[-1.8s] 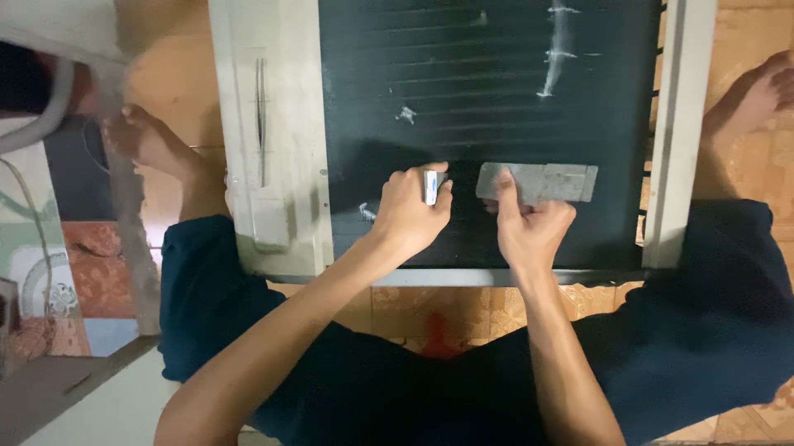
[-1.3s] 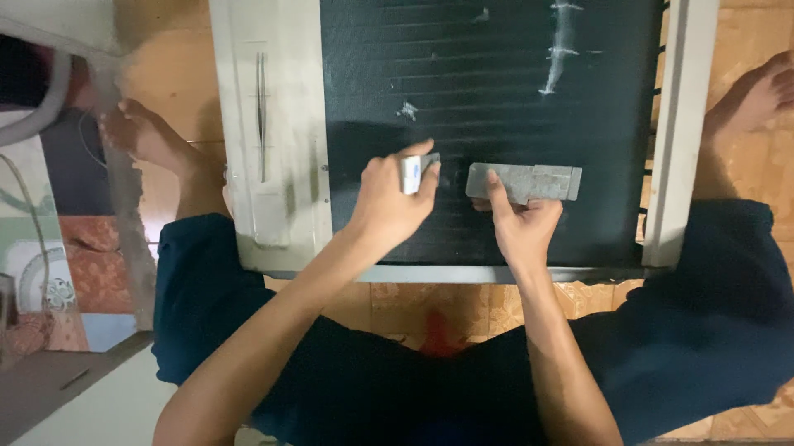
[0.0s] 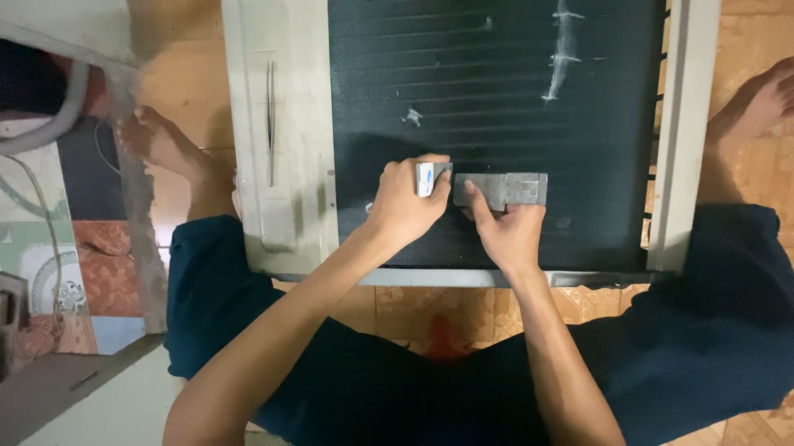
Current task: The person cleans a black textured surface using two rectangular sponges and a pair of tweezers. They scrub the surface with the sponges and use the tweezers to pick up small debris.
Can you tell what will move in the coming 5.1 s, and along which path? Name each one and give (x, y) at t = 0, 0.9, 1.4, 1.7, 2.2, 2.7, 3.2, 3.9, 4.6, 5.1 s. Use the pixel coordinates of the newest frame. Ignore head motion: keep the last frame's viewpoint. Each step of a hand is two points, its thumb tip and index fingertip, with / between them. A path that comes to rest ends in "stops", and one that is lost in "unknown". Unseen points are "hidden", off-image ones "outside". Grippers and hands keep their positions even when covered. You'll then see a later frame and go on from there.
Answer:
metal scraper with white and blue label: (431, 177) (434, 182) (415, 177) (423, 170) (423, 168) (424, 167) (433, 168) (430, 177) (428, 175) (424, 172)
gray rectangular metal scraper: (501, 190) (486, 191) (554, 186) (507, 186) (505, 185) (503, 185) (488, 192) (490, 184) (485, 187) (509, 186)
left hand: (443, 176)/(447, 164) (452, 183)/(452, 178) (427, 176)/(438, 162) (436, 168)/(443, 155) (439, 165)/(442, 151) (440, 165)/(444, 150) (447, 166)/(448, 155) (445, 179)/(445, 172) (445, 175)/(451, 170) (438, 168)/(442, 158)
right hand: (468, 178)/(475, 219) (461, 183)/(469, 218) (522, 173)/(508, 188) (477, 178)/(476, 194) (472, 175)/(472, 204) (469, 177)/(469, 206) (463, 180)/(478, 222) (461, 176)/(475, 212) (458, 177)/(463, 211) (473, 174)/(479, 214)

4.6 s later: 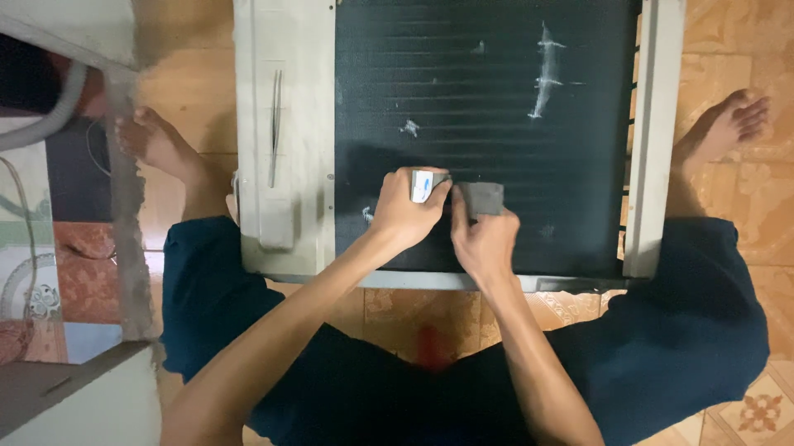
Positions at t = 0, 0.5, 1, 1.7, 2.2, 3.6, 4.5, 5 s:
gray rectangular metal scraper: (480, 198) (502, 198) (492, 195) (477, 198) (481, 195) (498, 192) (489, 195) (483, 190)
left hand: (443, 185)/(448, 181) (437, 179)/(440, 170) (437, 175)/(441, 164) (442, 179)/(439, 171) (439, 193)/(439, 187) (433, 171)/(436, 160) (440, 177)/(441, 169) (441, 183)/(440, 177)
right hand: (455, 188)/(459, 220) (469, 186)/(474, 223) (470, 186)/(476, 236) (450, 191)/(465, 227) (455, 186)/(466, 221) (469, 182)/(462, 213) (463, 181)/(472, 234) (456, 179)/(470, 226)

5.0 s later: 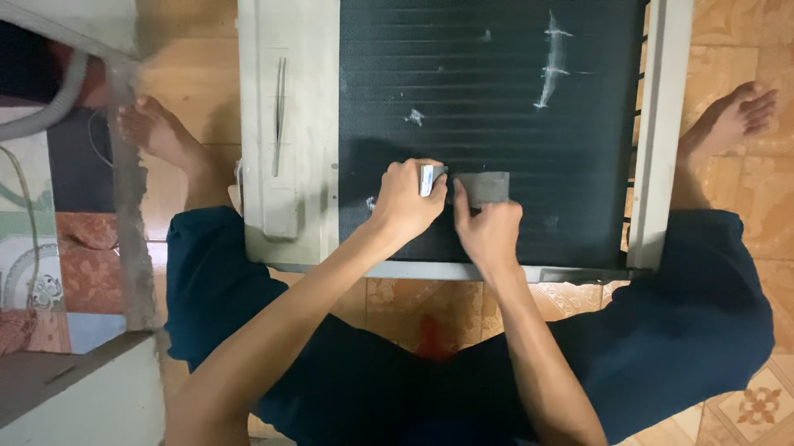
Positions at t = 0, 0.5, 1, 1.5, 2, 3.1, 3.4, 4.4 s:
metal scraper with white and blue label: (431, 178) (429, 181) (397, 164) (356, 166) (331, 175) (404, 180) (413, 174) (419, 167)
gray rectangular metal scraper: (483, 188) (475, 190) (583, 200) (565, 219) (783, 206) (549, 199) (508, 190) (498, 190)
left hand: (441, 181)/(439, 176) (440, 183)/(444, 181) (418, 160)/(428, 144) (377, 156)/(387, 135) (355, 165)/(358, 141) (427, 177)/(432, 165) (429, 169)/(437, 158) (434, 159)/(439, 151)
right hand: (456, 178)/(471, 224) (450, 184)/(456, 213) (547, 180)/(544, 185) (521, 211)/(535, 199) (735, 175)/(746, 163) (505, 194)/(511, 187) (481, 184)/(485, 187) (472, 184)/(471, 192)

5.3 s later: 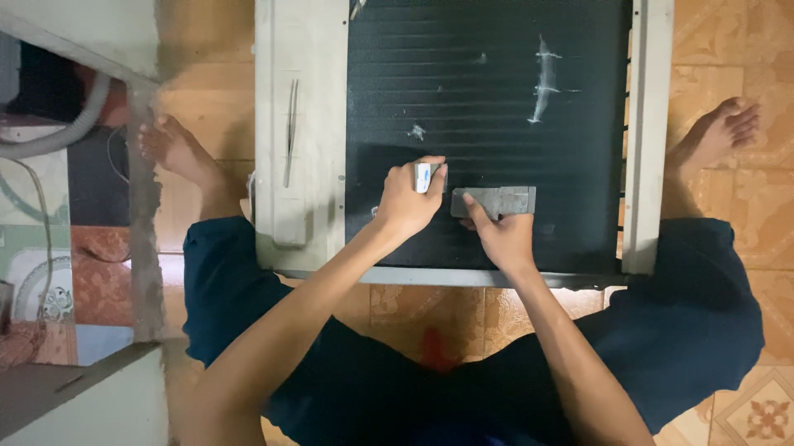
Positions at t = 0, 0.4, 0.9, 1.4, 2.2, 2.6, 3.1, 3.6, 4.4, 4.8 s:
gray rectangular metal scraper: (494, 202) (488, 193) (473, 190) (482, 190) (492, 191) (490, 193) (486, 193) (483, 189) (479, 188) (517, 184)
left hand: (440, 170)/(442, 164) (440, 176)/(443, 172) (450, 183)/(444, 181) (450, 184)/(449, 181) (439, 176)/(440, 167) (439, 171)/(442, 163) (439, 173)/(442, 168) (440, 176)/(440, 174) (453, 185)/(439, 185) (437, 172)/(440, 165)
right hand: (467, 193)/(467, 208) (460, 185)/(472, 211) (453, 187)/(469, 218) (454, 188)/(456, 211) (465, 189)/(468, 202) (462, 190)/(469, 206) (462, 189)/(468, 213) (460, 182)/(475, 214) (457, 186)/(465, 214) (488, 172)/(482, 195)

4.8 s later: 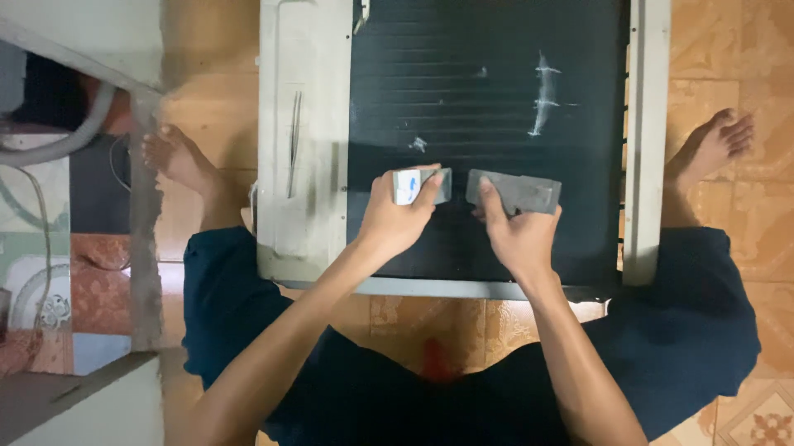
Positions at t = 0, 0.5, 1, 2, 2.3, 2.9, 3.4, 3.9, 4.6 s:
metal scraper with white and blue label: (418, 186) (416, 193) (408, 188) (412, 195) (409, 186) (395, 188) (370, 188) (431, 236) (421, 218)
gray rectangular metal scraper: (514, 192) (486, 201) (485, 203) (494, 200) (498, 199) (456, 244) (488, 239) (620, 201) (611, 199)
left hand: (436, 180)/(438, 173) (431, 188)/(432, 185) (424, 184)/(427, 177) (427, 190)/(433, 184) (425, 181)/(434, 166) (400, 177)/(408, 139) (388, 181)/(399, 164) (426, 237)/(446, 208) (428, 222)/(463, 180)
right hand: (486, 180)/(480, 203) (462, 197)/(465, 211) (458, 196)/(467, 218) (468, 196)/(467, 205) (474, 196)/(473, 194) (465, 227)/(443, 209) (486, 234)/(473, 223) (600, 182)/(610, 193) (593, 181)/(601, 191)

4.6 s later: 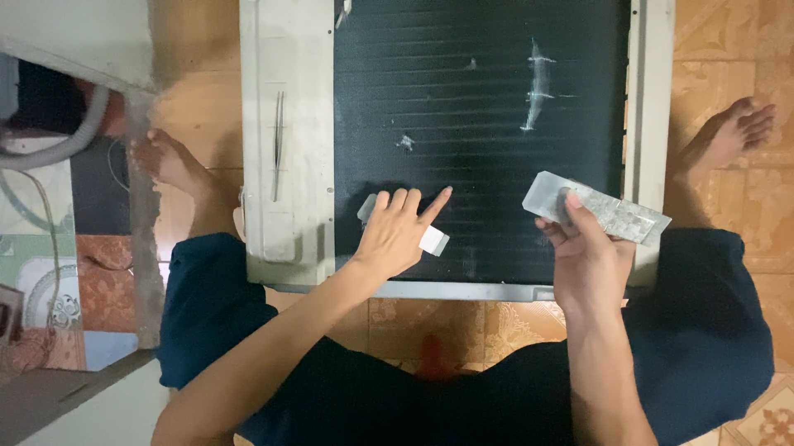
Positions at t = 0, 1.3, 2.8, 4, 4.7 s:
metal scraper with white and blue label: (407, 227) (391, 251) (228, 182) hidden (218, 174)
gray rectangular metal scraper: (595, 211) (590, 265) (708, 100) (708, 117) (709, 118)
air conditioner unit with black finned coil: (457, 136) (457, 136) (452, 109) (457, 128) (454, 151)
left hand: (415, 231)/(448, 187) (401, 257)/(424, 214) (230, 195)/(233, 174) (231, 177)/(215, 174) (221, 188)/(204, 180)
right hand: (576, 192)/(585, 202) (568, 261)/(562, 263) (694, 108)/(684, 120) (696, 123)/(692, 142) (698, 118)/(687, 148)

